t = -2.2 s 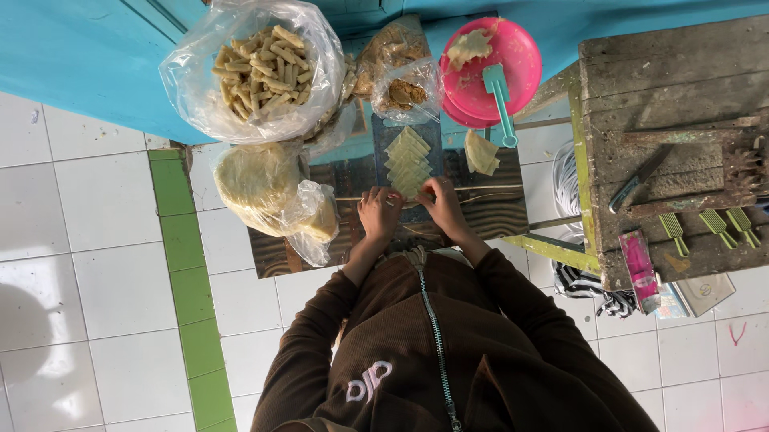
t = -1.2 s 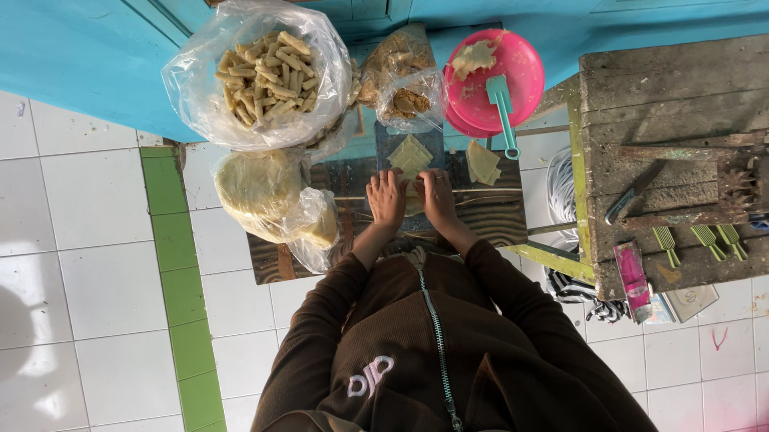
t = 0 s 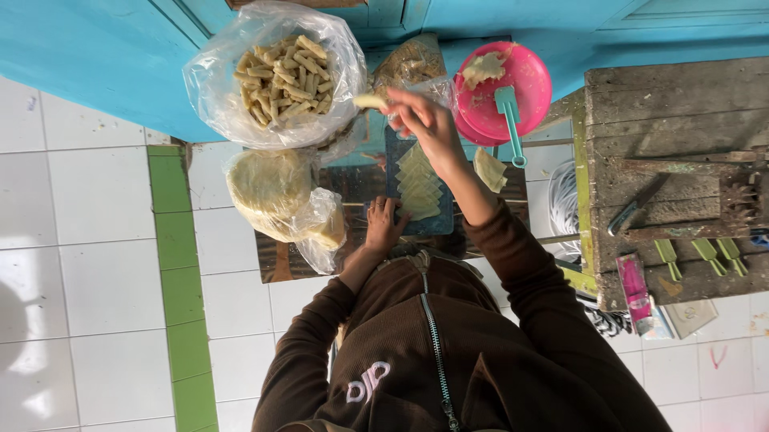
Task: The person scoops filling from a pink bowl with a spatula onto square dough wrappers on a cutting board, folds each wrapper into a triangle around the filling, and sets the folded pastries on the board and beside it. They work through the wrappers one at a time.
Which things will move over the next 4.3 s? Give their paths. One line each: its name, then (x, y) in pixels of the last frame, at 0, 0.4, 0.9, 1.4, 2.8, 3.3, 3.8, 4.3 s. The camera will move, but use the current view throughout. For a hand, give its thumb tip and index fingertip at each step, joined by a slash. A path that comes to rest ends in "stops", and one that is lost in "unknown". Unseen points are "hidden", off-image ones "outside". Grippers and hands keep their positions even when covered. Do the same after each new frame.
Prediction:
small clear plastic spoon: hidden (433, 123) (432, 122) (437, 128) (435, 217) (437, 129) hidden hidden
right hand: (406, 114)/(397, 99) (435, 126)/(443, 118) (437, 122)/(440, 117) (443, 132)/(446, 125) (453, 220)/(452, 214) (453, 130)/(453, 125) (430, 216)/(442, 211) (419, 222)/(421, 211)

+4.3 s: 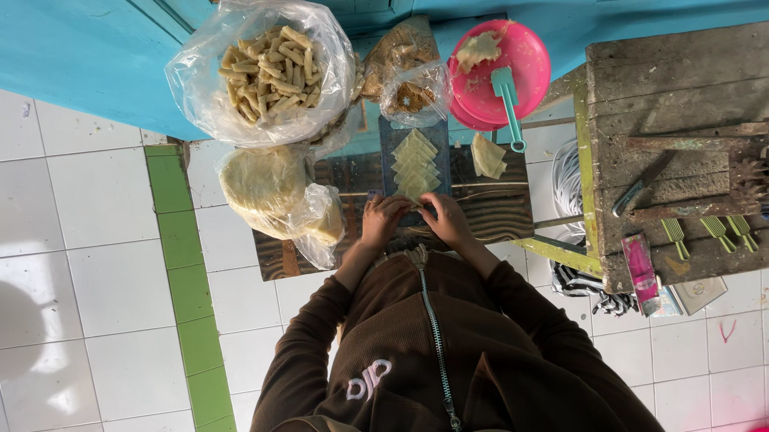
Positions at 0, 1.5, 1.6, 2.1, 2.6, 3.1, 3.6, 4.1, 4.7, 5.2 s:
pale dough wrapper: (415, 203) (416, 196) (416, 196) (415, 197) (416, 196) (417, 183) (418, 186) (394, 129) hidden hidden
left hand: (406, 210)/(407, 204) (408, 193)/(403, 192) (408, 194)/(403, 193) (408, 197)/(407, 193) (410, 193)/(408, 190) (411, 181)/(403, 172) (409, 191)/(399, 180) (410, 194)/(400, 188) (411, 191)/(411, 184) (414, 190)/(406, 180)
right hand: (421, 210)/(422, 199) (421, 193)/(428, 190) (421, 193)/(429, 190) (419, 196)/(422, 190) (424, 193)/(423, 191) (426, 182)/(424, 179) (443, 190)/(432, 181) (418, 122)/(406, 107) (431, 107)/(441, 97) (451, 110)/(454, 106)

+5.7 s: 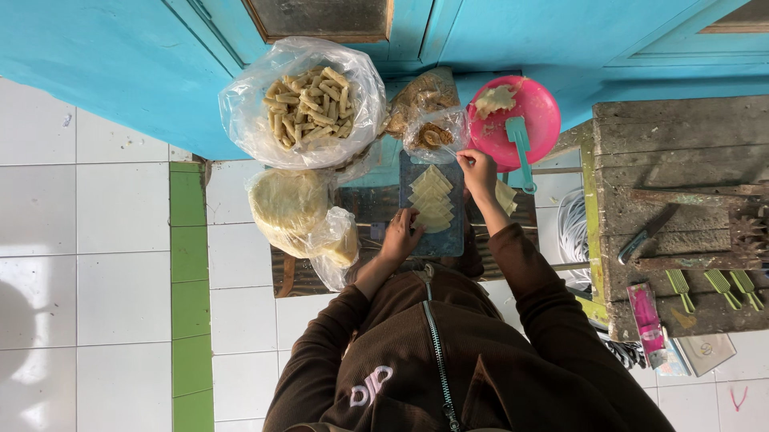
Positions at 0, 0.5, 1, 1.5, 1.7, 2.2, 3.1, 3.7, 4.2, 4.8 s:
small clear plastic spoon: (446, 148) (446, 221) (444, 230) (444, 230) (445, 231) (439, 150) hidden hidden hidden hidden
right hand: (454, 149)/(455, 144) (461, 226)/(458, 221) (464, 237)/(462, 232) (468, 234)/(466, 230) (464, 233)/(461, 229) (452, 155)/(461, 149) (435, 232)/(438, 224) (425, 235)/(428, 227) (422, 221)/(432, 217) (432, 221)/(435, 218)

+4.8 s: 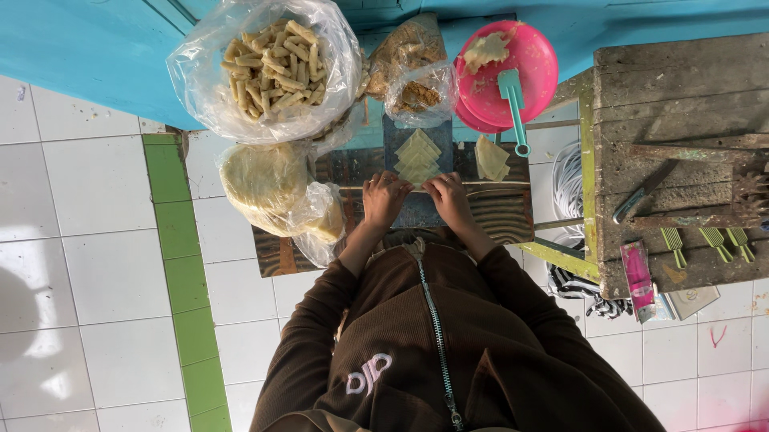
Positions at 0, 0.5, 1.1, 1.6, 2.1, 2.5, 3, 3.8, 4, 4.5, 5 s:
pale dough wrapper: (417, 188) (416, 190) (416, 187) (417, 186) (418, 186) (414, 187) (416, 189) (416, 184) (416, 184) (418, 177) (447, 184)
left hand: (412, 188)/(407, 186) (411, 193)/(407, 184) (411, 194)/(407, 183) (412, 192)/(407, 183) (414, 185)/(407, 182) (407, 192)/(406, 181) (408, 183)/(404, 184) (410, 181)/(403, 179) (410, 182)/(408, 180) (411, 174)/(402, 169) (414, 186)/(407, 178)
right hand: (423, 185)/(426, 182) (423, 189)/(424, 182) (422, 186)/(425, 181) (424, 182)/(427, 180) (422, 180)/(427, 180) (421, 180)/(426, 179) (422, 181)/(429, 179) (422, 180)/(427, 176) (422, 184)/(424, 180) (428, 180)/(422, 173) (452, 186)/(454, 182)

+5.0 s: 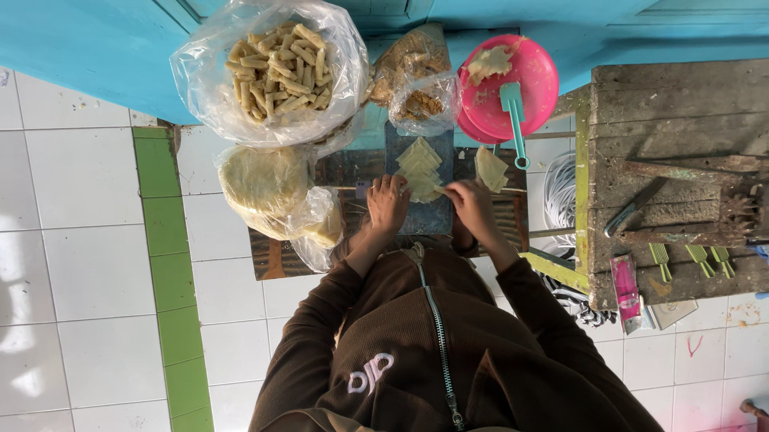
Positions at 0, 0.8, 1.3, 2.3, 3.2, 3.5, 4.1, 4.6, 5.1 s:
small clear plastic spoon: hidden (445, 116) (437, 112) (440, 171) (443, 188) (443, 187) hidden hidden hidden
left hand: (410, 191)/(403, 183) (416, 187)/(410, 183) (414, 191)/(415, 181) (410, 192)/(404, 180) (403, 184)/(400, 180) (409, 186)/(401, 178) (397, 179)/(395, 174) (393, 189)/(395, 183) (390, 194)/(392, 183)
right hand: (447, 192)/(450, 189) (445, 117)/(452, 109) (446, 115)/(451, 110) (463, 179)/(459, 178) (466, 197)/(465, 193) (467, 195)/(467, 191) (429, 159)/(438, 144) (474, 173)/(492, 163) (503, 169)/(504, 168)

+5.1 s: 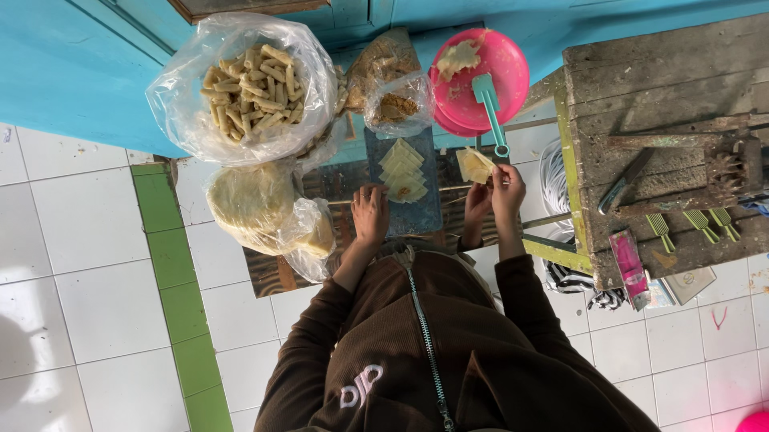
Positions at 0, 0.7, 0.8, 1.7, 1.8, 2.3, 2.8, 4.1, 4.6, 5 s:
stack of spare dough wrappers: (475, 166) (471, 196) stops
small torn dough piece: hidden hidden hidden (484, 165) (488, 171) (410, 196) (406, 189) hidden hidden hidden
left hand: (385, 200)/(384, 189) (387, 200)/(390, 189) (386, 201)/(388, 191) (391, 204)/(395, 197) (390, 204)/(393, 196) (405, 203)/(399, 199) (397, 194)/(391, 189) (392, 199)/(387, 193) (397, 203)/(396, 192) (396, 203)/(395, 189)
right hand: (492, 161)/(494, 160) (471, 156)/(471, 150) (476, 151)/(478, 148) (486, 163)/(498, 156) (487, 168)/(502, 160) (416, 201)/(421, 185) (409, 188)/(415, 179) (420, 192)/(426, 189) (420, 194)/(417, 187) (417, 198)/(410, 190)

